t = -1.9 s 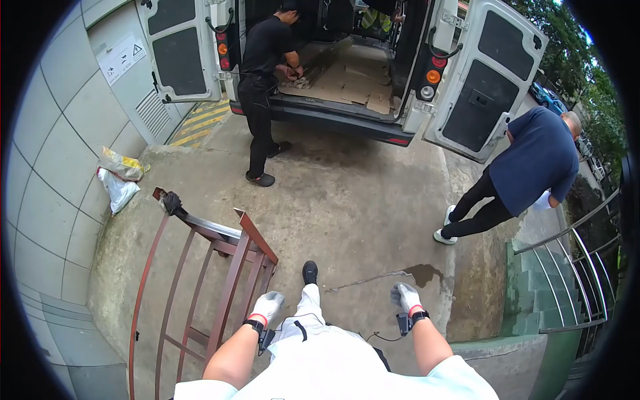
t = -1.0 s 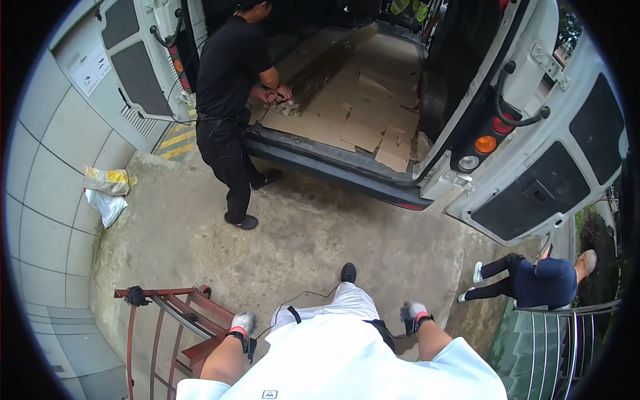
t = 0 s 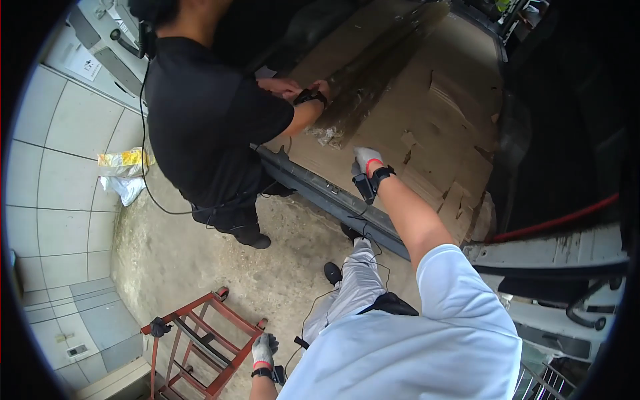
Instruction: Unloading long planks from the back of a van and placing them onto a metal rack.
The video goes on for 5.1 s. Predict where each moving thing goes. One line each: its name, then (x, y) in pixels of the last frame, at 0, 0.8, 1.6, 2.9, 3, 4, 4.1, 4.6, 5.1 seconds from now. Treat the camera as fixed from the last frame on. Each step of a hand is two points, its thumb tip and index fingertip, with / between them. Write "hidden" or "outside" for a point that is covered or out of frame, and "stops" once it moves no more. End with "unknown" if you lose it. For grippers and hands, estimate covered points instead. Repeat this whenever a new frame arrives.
long wrapped bundle of golden strips: hidden (389, 64) (388, 63) (396, 66) (394, 67) (425, 62) (431, 66) (429, 105) (411, 133)
left hand: (263, 334)/(271, 335) (272, 326)/(279, 329) (266, 313)/(272, 316) (274, 309)/(278, 312) (274, 311)/(278, 314) (281, 321)/(284, 322) (281, 311)/(284, 313) (332, 218)/(331, 221) (386, 226)/(374, 224)
right hand: (351, 149)/(353, 152) (328, 128)/(348, 133) (322, 133)/(331, 141) (347, 142)/(341, 143) (349, 139)/(343, 139) (407, 118)/(405, 122) (415, 125)/(412, 129) (398, 192)/(396, 194) (349, 243)/(344, 243)

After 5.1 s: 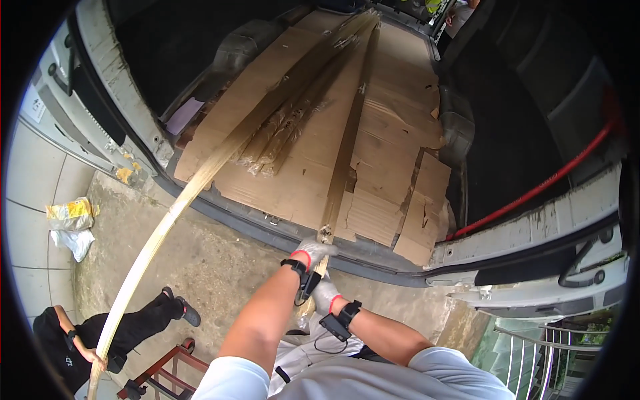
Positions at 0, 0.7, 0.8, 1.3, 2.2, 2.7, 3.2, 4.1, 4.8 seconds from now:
long wrapped bundle of golden strips: (348, 145) (313, 240) (313, 241) (305, 313) (244, 316) (248, 318) (239, 330) (243, 335) (236, 347)
left hand: (338, 250)/(324, 249) (283, 398)/(275, 388) outside outside outside (154, 399)/(154, 396) (231, 379)/(228, 371) (238, 377)/(236, 367) outside/(226, 390)
right hand: (302, 275)/(297, 275) (338, 269)/(335, 274) (330, 249)/(323, 257) (323, 224)/(324, 233) (232, 327)/(230, 332) (236, 337)/(236, 339) (235, 343)/(237, 344) (238, 334)/(239, 334) (227, 363)/(228, 362)

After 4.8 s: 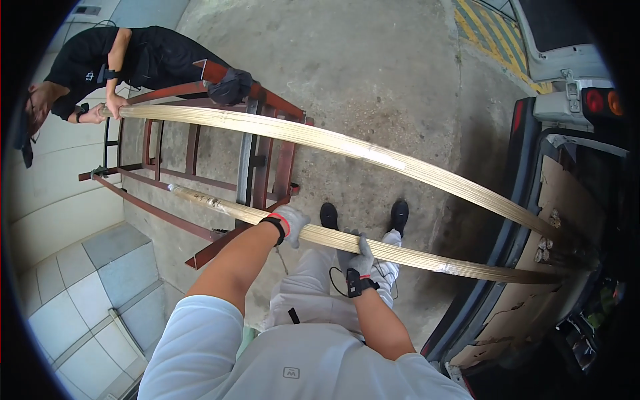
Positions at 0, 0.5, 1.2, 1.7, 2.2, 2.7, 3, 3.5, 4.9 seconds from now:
long wrapped bundle of golden strips: (325, 141) (325, 141) (325, 141) (325, 141) (325, 141) (325, 141) (325, 141) (325, 141) (382, 158)
long wrapped bundle of golden strips: (400, 256) (418, 268) (448, 278) (450, 294) (454, 264) (460, 270) (472, 272) (467, 267) (449, 266)
left hand: (295, 246)/(303, 227) (337, 263)/(344, 254) (227, 166)/(223, 164) (199, 150)/(203, 155) (181, 263)/(186, 254) (343, 231)/(351, 234) (327, 228)/(335, 232) (320, 216)/(331, 222) (357, 225)/(357, 229)
right hand: (365, 238)/(362, 236) (414, 257)/(410, 255) (451, 269)/(448, 269) (470, 286)/(464, 285) (472, 259)/(468, 258) (453, 255)/(435, 252) (480, 253)/(473, 254) (529, 251)/(536, 237) (560, 254)/(561, 249)

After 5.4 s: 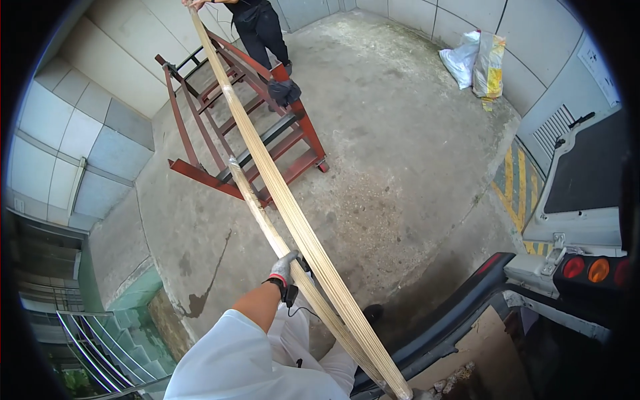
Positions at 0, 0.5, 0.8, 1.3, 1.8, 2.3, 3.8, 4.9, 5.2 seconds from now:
long wrapped bundle of golden strips: (270, 175) (261, 123) (258, 113) (278, 108) (284, 112) (288, 120) stops
long wrapped bundle of golden strips: (335, 325) (330, 296) (327, 292) (316, 288) (320, 299) (328, 327) (331, 315) (320, 270) (334, 299)
left hand: (296, 250)/(299, 255) (311, 259)/(312, 260) (317, 264)/(318, 269) (313, 264)/(314, 268) (308, 267)/(311, 270) (309, 278)/(310, 282) (299, 224)/(302, 234) (315, 211)/(327, 224) (349, 289)/(363, 302)
right hand: outside/(409, 391) (354, 337)/(362, 327) (346, 278)/(357, 272) (362, 213)/(370, 207) (384, 245)/(396, 226) outside/(368, 394) (393, 368)/(386, 359) outside outside

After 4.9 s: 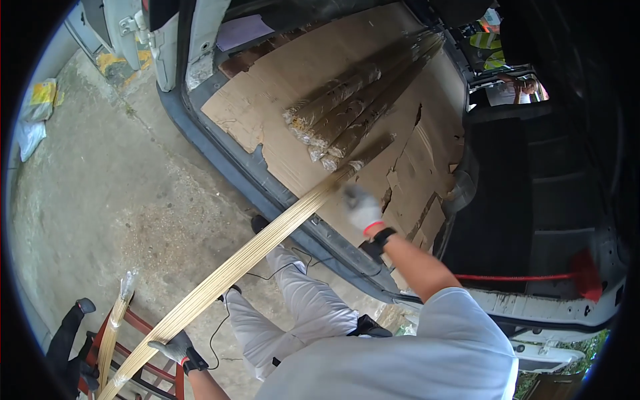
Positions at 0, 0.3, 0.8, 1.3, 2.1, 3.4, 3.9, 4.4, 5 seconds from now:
long wrapped bundle of golden strips: (220, 280) (227, 292) (200, 324) (161, 367) (119, 384) (118, 363) (118, 363) hidden hidden
left hand: (151, 339)/(157, 323) (197, 309)/(210, 283) (207, 305)/(211, 298) (172, 359)/(175, 349) (206, 383)/(212, 373) (194, 369)/(201, 365) (179, 278)/(181, 275) (306, 133)/(296, 111) (329, 143)/(315, 126)
right hand: (343, 203)/(343, 191) (386, 155)/(377, 140) (379, 182)/(368, 173) (344, 258)/(327, 244) (216, 298)/(210, 283) (235, 261)/(240, 247) (340, 154)/(341, 160) (336, 148)/(336, 147) (335, 113)/(329, 116)

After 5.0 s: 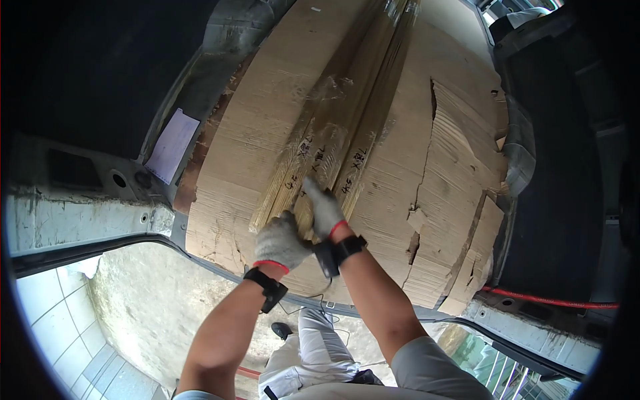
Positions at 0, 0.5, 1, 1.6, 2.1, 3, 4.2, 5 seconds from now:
long wrapped bundle of golden strips: (358, 100) (362, 77) (382, 53) (369, 70) (429, 83) (400, 145) (334, 237) (279, 344)
left hand: (306, 242)/(287, 223) (324, 224)/(306, 200) (346, 235)/(329, 205) (313, 249)/(304, 237) (395, 292)/(397, 285) (361, 297)/(356, 287) (279, 384)/(283, 377) outside
right hand: (306, 190)/(303, 192) (303, 181)/(297, 181) (329, 190)/(324, 191) (304, 207)/(295, 207) (386, 216)/(374, 226) (359, 260)/(354, 254) (282, 313)/(280, 310) (280, 305)/(280, 310)

